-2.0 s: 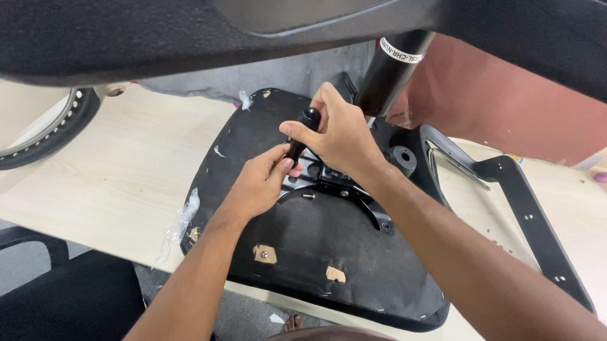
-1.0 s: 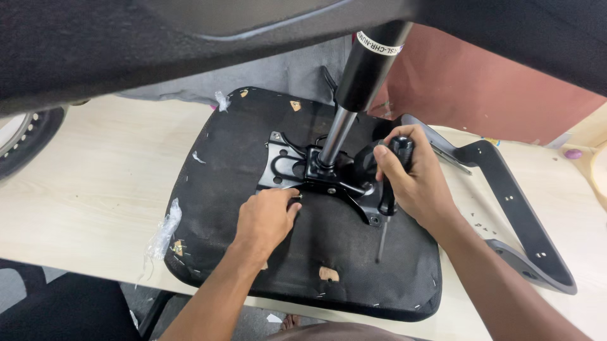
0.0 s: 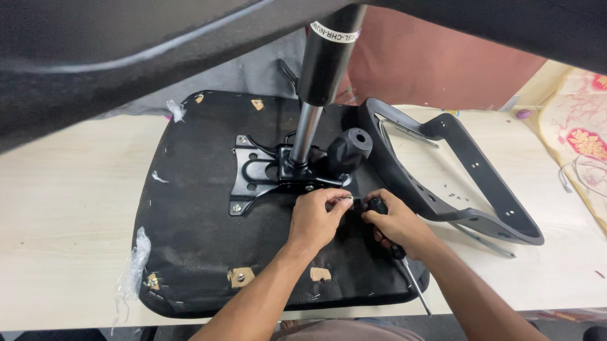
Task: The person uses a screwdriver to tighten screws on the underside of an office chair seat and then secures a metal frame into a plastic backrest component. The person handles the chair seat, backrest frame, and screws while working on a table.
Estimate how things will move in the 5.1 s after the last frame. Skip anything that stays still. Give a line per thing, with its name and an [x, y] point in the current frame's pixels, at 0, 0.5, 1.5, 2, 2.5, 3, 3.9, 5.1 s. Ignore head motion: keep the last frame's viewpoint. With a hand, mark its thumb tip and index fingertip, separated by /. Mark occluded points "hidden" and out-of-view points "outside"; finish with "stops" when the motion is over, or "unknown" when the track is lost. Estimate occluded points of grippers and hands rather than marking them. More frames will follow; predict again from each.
black-handled screwdriver: [396, 249] [404, 249] [423, 176] [415, 173] [415, 168] [409, 166] [399, 169] [404, 169]
small silver screw: [347, 198] [362, 202] [367, 209] [365, 207] [364, 206] [364, 204] [362, 206] [359, 207]
left hand: [351, 200]/[349, 194] [362, 204]/[357, 202] [368, 208]/[363, 204] [366, 209]/[361, 203] [365, 208]/[361, 202] [364, 208]/[360, 203] [365, 210]/[361, 203] [362, 209]/[356, 208]
right hand: [364, 216]/[364, 205] [371, 218]/[365, 208] [449, 135]/[453, 132] [427, 141]/[434, 135] [428, 135]/[435, 131] [419, 134]/[426, 131] [410, 150]/[409, 130] [423, 143]/[421, 134]

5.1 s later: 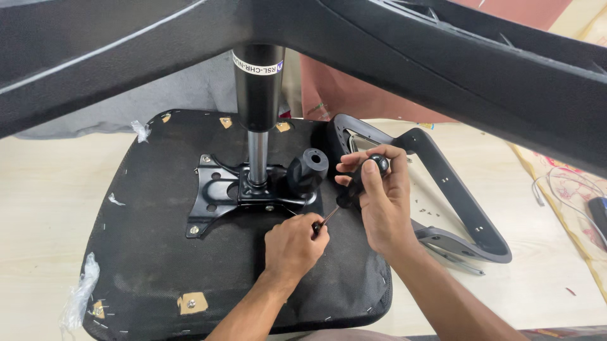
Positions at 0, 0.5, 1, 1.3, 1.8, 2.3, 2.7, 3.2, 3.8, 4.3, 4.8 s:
right hand: [369, 163]/[369, 154] [388, 165]/[375, 149] [388, 162]/[385, 159] [377, 165]/[379, 157] [386, 164]/[371, 159] [374, 161]/[379, 156] [372, 163]/[386, 162] [392, 163]/[368, 165] [374, 160]/[376, 157] [395, 160]/[358, 153] [382, 163]/[367, 161]

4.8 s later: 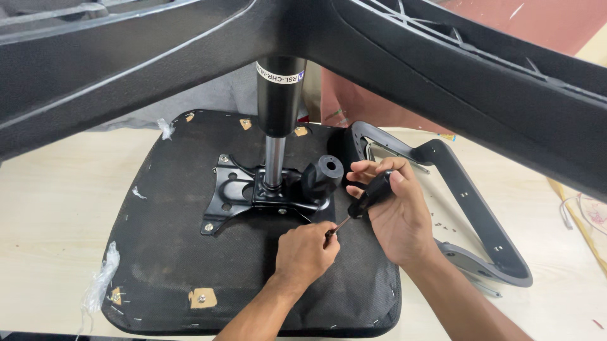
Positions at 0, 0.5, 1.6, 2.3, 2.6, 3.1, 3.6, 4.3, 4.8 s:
left hand: [334, 235]/[334, 229] [340, 234]/[333, 231] [343, 238]/[336, 228] [374, 217]/[367, 202] [371, 212]/[371, 198] [383, 217]/[375, 194] [379, 216]/[367, 205] [379, 217]/[367, 204] [373, 219]/[369, 206]
right hand: [397, 174]/[382, 171] [392, 177]/[397, 174] [396, 183]/[397, 181] [391, 178]/[388, 180] [417, 178]/[393, 172] [397, 184]/[392, 172] [408, 188]/[394, 161] [383, 195]/[391, 173] [392, 197]/[386, 174]

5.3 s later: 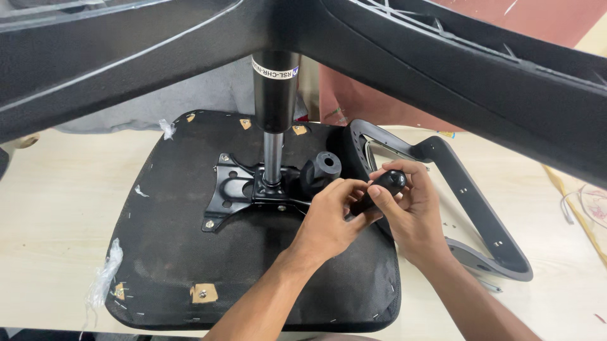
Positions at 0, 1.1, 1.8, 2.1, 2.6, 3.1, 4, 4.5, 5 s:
black-handled screwdriver: [368, 198] [367, 196] [368, 195] [367, 194] [365, 190] [363, 190] [367, 188] stops
left hand: [380, 214]/[371, 194] [379, 209]/[374, 190] [374, 207]/[370, 200] [378, 209]/[369, 188] [371, 205]/[363, 197] [374, 214]/[364, 186] [370, 211]/[364, 196] [370, 210]/[370, 192] [366, 207]/[367, 197]
right hand: [374, 191]/[384, 170] [377, 191]/[382, 166] [385, 187]/[377, 163] [380, 185]/[380, 163] [387, 187]/[383, 158] [375, 183]/[383, 160] [369, 178]/[382, 161] [379, 180]/[389, 158] [385, 180]/[384, 158]

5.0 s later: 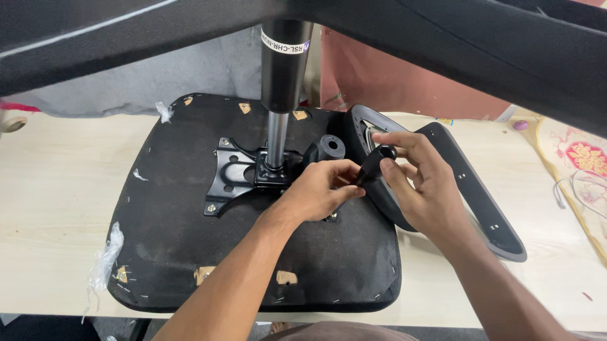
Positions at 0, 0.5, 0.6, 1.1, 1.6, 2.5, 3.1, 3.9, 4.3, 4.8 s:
right hand: [385, 165]/[383, 143] [370, 162]/[387, 151] [369, 163]/[386, 151] [381, 167]/[383, 146] [378, 159]/[389, 146] [383, 164]/[380, 147] [370, 162]/[391, 149] [375, 163]/[381, 142] [377, 164]/[380, 145] [364, 166]/[381, 148]

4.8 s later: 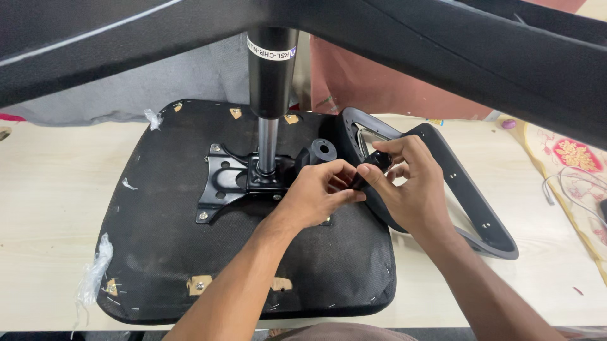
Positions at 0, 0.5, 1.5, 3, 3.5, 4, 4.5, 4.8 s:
left hand: [365, 196]/[358, 184] [356, 187]/[357, 183] [359, 190]/[365, 181] [358, 193]/[364, 187] [364, 203]/[355, 191] [361, 198]/[361, 187] stops
right hand: [360, 167]/[377, 149] [371, 165]/[375, 142] [368, 164]/[377, 149] [374, 175]/[372, 152] [363, 175]/[378, 154] [370, 173]/[375, 151] [371, 169]/[376, 146] [371, 177]/[373, 150]

